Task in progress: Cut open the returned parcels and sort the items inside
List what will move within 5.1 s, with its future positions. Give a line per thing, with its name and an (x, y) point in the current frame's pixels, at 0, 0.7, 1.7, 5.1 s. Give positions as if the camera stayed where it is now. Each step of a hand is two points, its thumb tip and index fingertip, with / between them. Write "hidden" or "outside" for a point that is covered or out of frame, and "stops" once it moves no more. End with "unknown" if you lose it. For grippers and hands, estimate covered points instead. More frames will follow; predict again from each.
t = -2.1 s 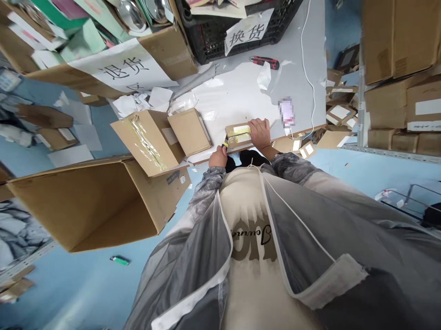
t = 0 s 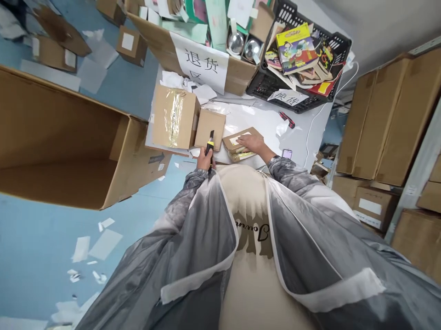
small taped cardboard parcel: (240, 145) (234, 151) (235, 156) (244, 164)
yellow and black utility knife: (210, 143) (218, 144) (225, 155) (239, 144)
left hand: (212, 146)/(212, 148) (224, 154)/(216, 141) (224, 156)/(228, 149) (245, 157)/(237, 142)
right hand: (242, 150)/(236, 142) (238, 158)/(237, 141) (240, 160)/(242, 147) (248, 159)/(254, 148)

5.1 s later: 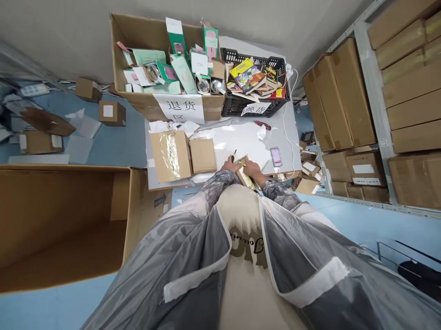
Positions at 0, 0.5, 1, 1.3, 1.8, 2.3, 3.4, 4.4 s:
right hand: (245, 167)/(246, 156) (246, 166)/(244, 164) (245, 167)/(241, 159) (244, 166)/(241, 162) (243, 171)/(241, 165) (241, 171)/(239, 170) (253, 176)/(252, 176) (250, 186)/(252, 187)

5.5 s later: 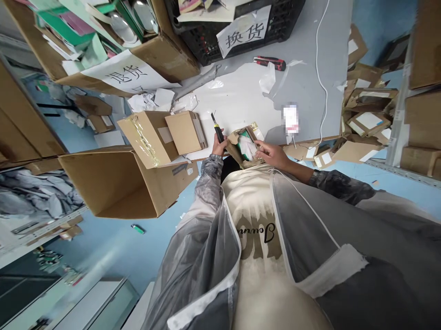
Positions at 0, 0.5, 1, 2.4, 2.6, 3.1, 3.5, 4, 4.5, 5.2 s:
small taped cardboard parcel: (246, 147) (246, 143) (245, 145) (253, 139) (255, 134) (246, 127) (234, 104) (233, 108) (230, 108) (231, 104)
yellow and black utility knife: (218, 130) hidden hidden (233, 108) (234, 108) (226, 107) (210, 107) (204, 100) hidden hidden
green and pink product box: (246, 146) (247, 143) (247, 146) hidden hidden hidden hidden (272, 94) (263, 143) (244, 123)
left hand: (230, 140)/(224, 128) (247, 158)/(235, 147) (245, 158)/(242, 152) (247, 124)/(234, 110) (249, 123)/(236, 112) (231, 115)/(226, 110) (217, 114)/(212, 108) (211, 104)/(206, 101) (199, 95)/(208, 106) (253, 120)/(245, 113)
right hand: (256, 152)/(251, 144) (255, 154)/(262, 136) (254, 153)/(264, 151) (242, 135)/(248, 125) (242, 134)/(245, 126) (233, 133)/(228, 119) unknown

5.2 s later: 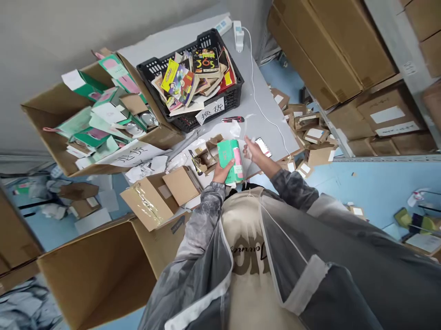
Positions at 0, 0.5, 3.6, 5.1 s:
green and pink product box: (230, 160) (212, 165) hidden (219, 168)
pale green bottle with steel lid: hidden hidden (227, 204) (233, 224)
left hand: (236, 157)/(229, 154) (207, 156)/(210, 157) (222, 208)/(207, 191) unknown
right hand: (240, 133)/(246, 141) (243, 116)/(241, 115) (230, 192)/(234, 204) (230, 232)/(222, 218)

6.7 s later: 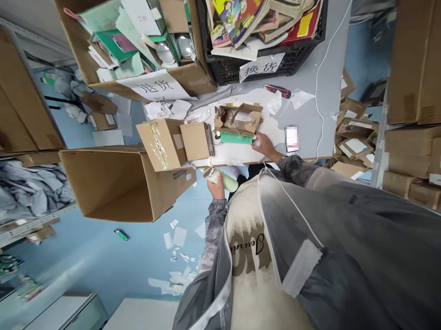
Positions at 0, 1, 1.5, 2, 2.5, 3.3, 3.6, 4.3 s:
green and pink product box: (236, 138) (250, 162) (242, 199) (224, 204) (222, 209) (220, 205) (223, 192) (251, 162)
pale green bottle with steel lid: (223, 180) (209, 178) (201, 190) (187, 214) (183, 211) (201, 203) (201, 182) hidden
left hand: (217, 170)/(214, 170) (191, 175)/(210, 163) (167, 202)/(195, 168) (163, 227)/(179, 188) (178, 209)/(175, 196) (211, 213)/(189, 183) (210, 188)/(204, 179) (246, 174)/(225, 148)
right hand: (252, 146)/(252, 136) (250, 170)/(250, 151) (241, 202)/(239, 172) (221, 224)/(221, 206) (221, 225)/(218, 201) (221, 215)/(218, 187) (228, 203)/(224, 183) (268, 145)/(253, 146)

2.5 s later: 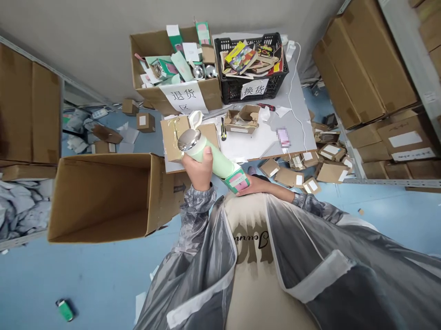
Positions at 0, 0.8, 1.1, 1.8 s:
green and pink product box: (237, 181) (236, 170) (238, 157) (259, 132)
pale green bottle with steel lid: (209, 157) (222, 158) (218, 149) hidden
left hand: (209, 143)/(201, 146) (233, 162)/(210, 143) (229, 146)/(221, 145) (257, 133)/(239, 118)
right hand: (237, 198)/(231, 179) (237, 185)/(229, 168) (243, 168)/(236, 160) (268, 127)/(256, 129)

